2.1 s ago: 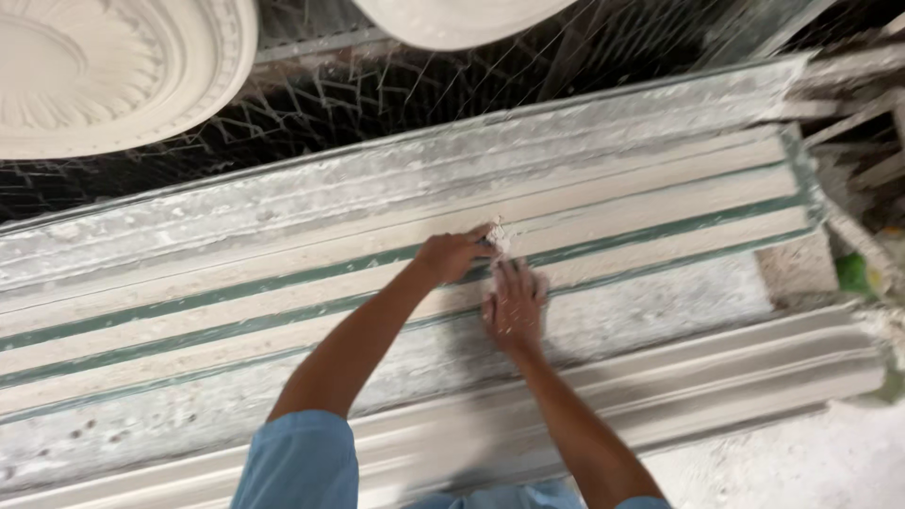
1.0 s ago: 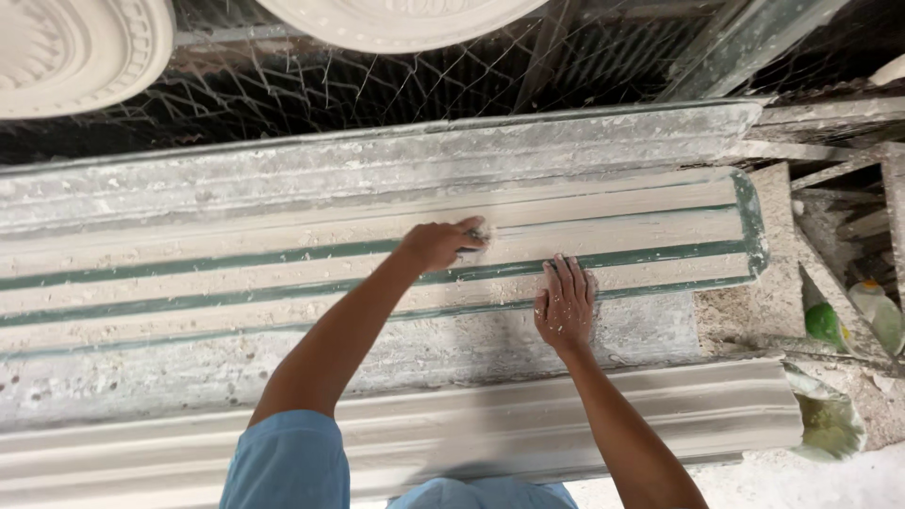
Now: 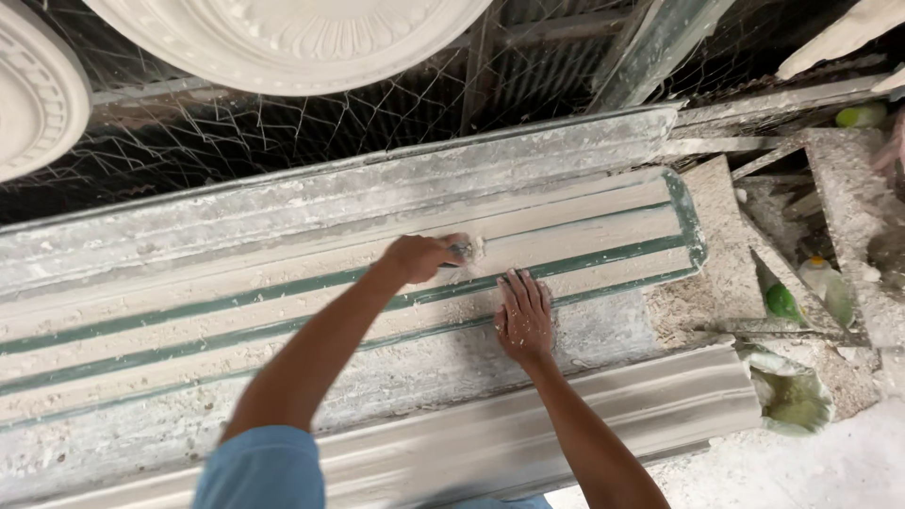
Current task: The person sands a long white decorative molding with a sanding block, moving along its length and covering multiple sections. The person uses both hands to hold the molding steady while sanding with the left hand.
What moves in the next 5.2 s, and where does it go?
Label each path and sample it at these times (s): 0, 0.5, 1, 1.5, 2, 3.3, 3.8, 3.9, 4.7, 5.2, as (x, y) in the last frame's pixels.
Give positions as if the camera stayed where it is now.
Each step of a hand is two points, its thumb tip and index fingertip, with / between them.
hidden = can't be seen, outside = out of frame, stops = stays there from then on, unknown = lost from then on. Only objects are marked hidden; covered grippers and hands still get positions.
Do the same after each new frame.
metal scraper with purple handle: (452, 253) (465, 253) (479, 254) (502, 243) (520, 245) (501, 249) (492, 250) (529, 242) (525, 242) (549, 236)
left hand: (427, 262)/(463, 265) (438, 266)/(473, 268) (449, 264)/(486, 269) (481, 253)/(515, 255) (501, 252)/(534, 257) (478, 256)/(518, 259) (463, 260)/(500, 261) (504, 251)/(540, 253) (497, 251)/(534, 254) (529, 241)/(556, 252)
right hand: (503, 307)/(503, 278) (504, 309)/(503, 280) (536, 302)/(535, 273) (540, 298)/(540, 271) (541, 297)/(538, 270) (592, 283)/(599, 256) (588, 285)/(597, 257) stops

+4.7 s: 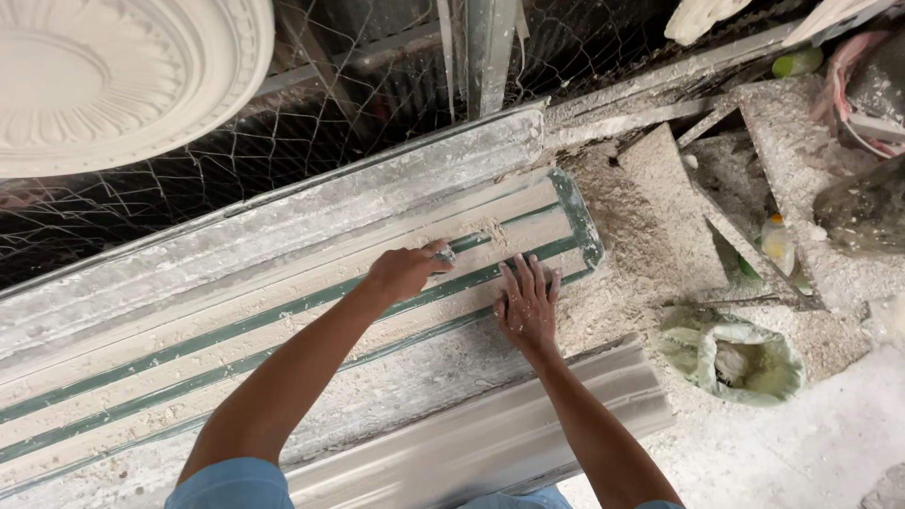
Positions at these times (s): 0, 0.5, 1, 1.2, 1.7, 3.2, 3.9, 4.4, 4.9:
metal scraper with purple handle: (438, 256) (460, 247) (467, 244) (537, 223) (563, 218) (524, 224) (321, 382) outside outside
left hand: (410, 270)/(451, 267) (438, 257)/(471, 262) (446, 255)/(476, 259) (531, 238)/(543, 242) (549, 225)/(563, 233) (518, 233)/(542, 235) (315, 364)/(318, 345) outside outside
right hand: (502, 299)/(506, 264) (501, 298)/(504, 267) (500, 297)/(504, 267) (503, 300)/(504, 268) (501, 298)/(505, 267) (500, 301)/(504, 269) (475, 290)/(470, 286) (292, 410)/(300, 410) outside

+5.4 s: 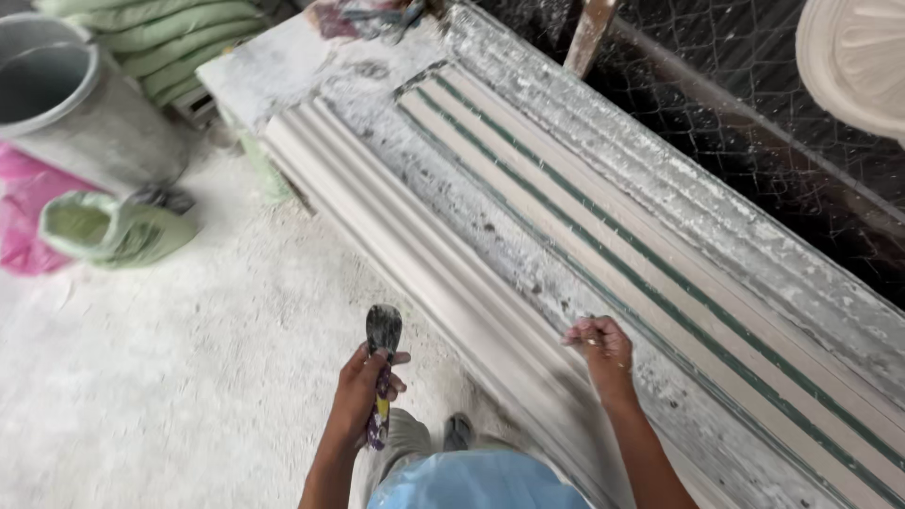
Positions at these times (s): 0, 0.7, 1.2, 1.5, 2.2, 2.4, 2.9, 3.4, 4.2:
metal scraper with purple handle: (380, 368) (415, 89) (439, 102) (445, 101) (442, 95) (450, 100) (457, 105) (454, 104) (453, 111)
left hand: (384, 354)/(394, 350) (415, 100)/(428, 73) (426, 111)/(445, 109) (431, 109)/(447, 109) (426, 93)/(452, 108) (430, 95)/(453, 109) (433, 103)/(453, 114) (436, 105)/(454, 115) (434, 111)/(459, 119)
right hand: (584, 324)/(578, 330) (504, 231)/(514, 228) (509, 209)/(526, 200) stops

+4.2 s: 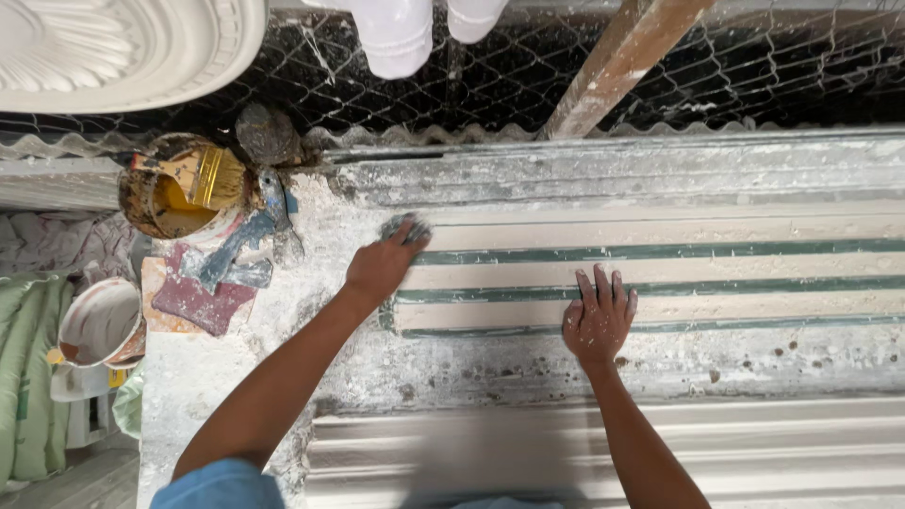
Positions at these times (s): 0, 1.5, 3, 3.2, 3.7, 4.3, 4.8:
metal scraper with purple handle: (409, 235) (415, 227) (453, 226) (466, 222) (439, 227) (476, 221) (471, 224)
left hand: (392, 256)/(421, 235) (403, 244)/(437, 239) (447, 238)/(480, 231) (454, 237)/(480, 229) (437, 241)/(470, 238) (451, 235)/(483, 233) (463, 232)/(495, 234)

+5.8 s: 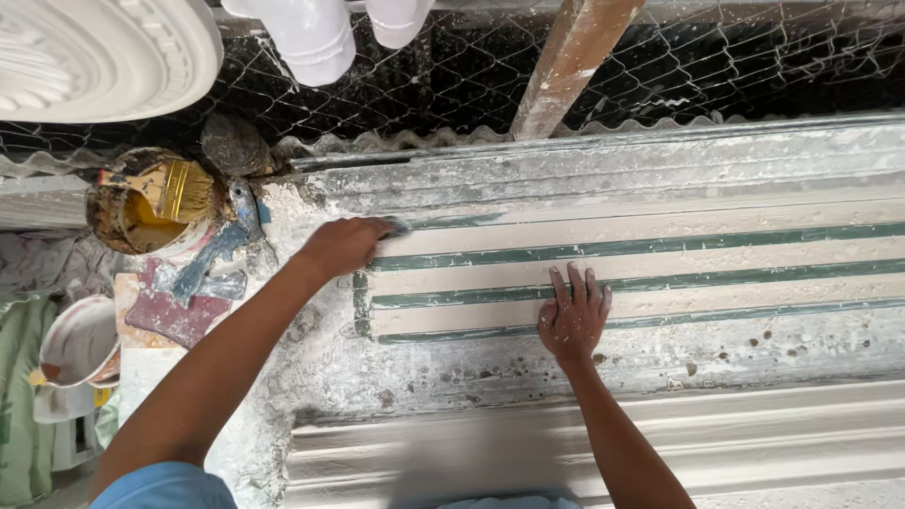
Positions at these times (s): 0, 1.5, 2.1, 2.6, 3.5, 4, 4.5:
metal scraper with purple handle: (387, 230) (479, 228) (480, 226) (498, 227) (497, 217) (504, 221) (507, 221)
left hand: (361, 246)/(387, 229) (446, 239)/(481, 224) (461, 249)/(494, 235) (481, 244)/(511, 238) (478, 233)/(509, 229) (492, 230)/(515, 222) (499, 233)/(521, 235)
right hand: (555, 300)/(554, 271) (557, 302)/(557, 271) (546, 288)/(555, 259) (607, 255)/(609, 226) (615, 254)/(616, 227) stops

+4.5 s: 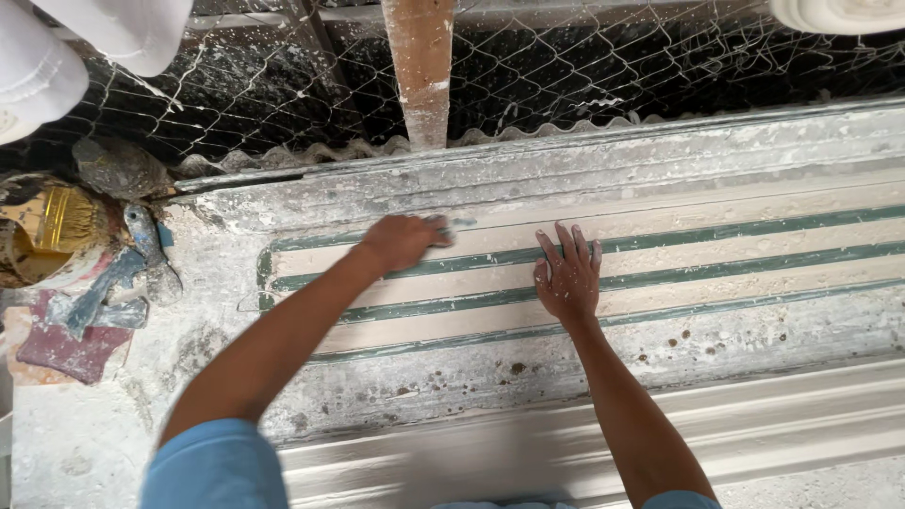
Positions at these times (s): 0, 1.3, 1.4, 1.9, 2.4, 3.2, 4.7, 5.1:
metal scraper with purple handle: (434, 230) (497, 222) (488, 227) (450, 367) (496, 339) (491, 362) (438, 263) (463, 259)
long white molding with green stripes: (587, 269) (587, 269) (587, 269) (587, 269) (672, 234) (661, 260) (606, 295) (606, 295)
left hand: (425, 243)/(451, 244) (492, 233)/(508, 231) (483, 240)/(502, 234) (444, 331)/(439, 339) (484, 308)/(489, 317) (461, 330)/(476, 340) (428, 277)/(457, 270) (453, 275)/(477, 269)
right hand: (543, 260)/(541, 233) (544, 260)/(544, 234) (544, 258)/(545, 233) (672, 263)/(675, 264) (794, 254)/(770, 266) (774, 280)/(752, 297) (616, 280)/(620, 254) (617, 280)/(621, 254)

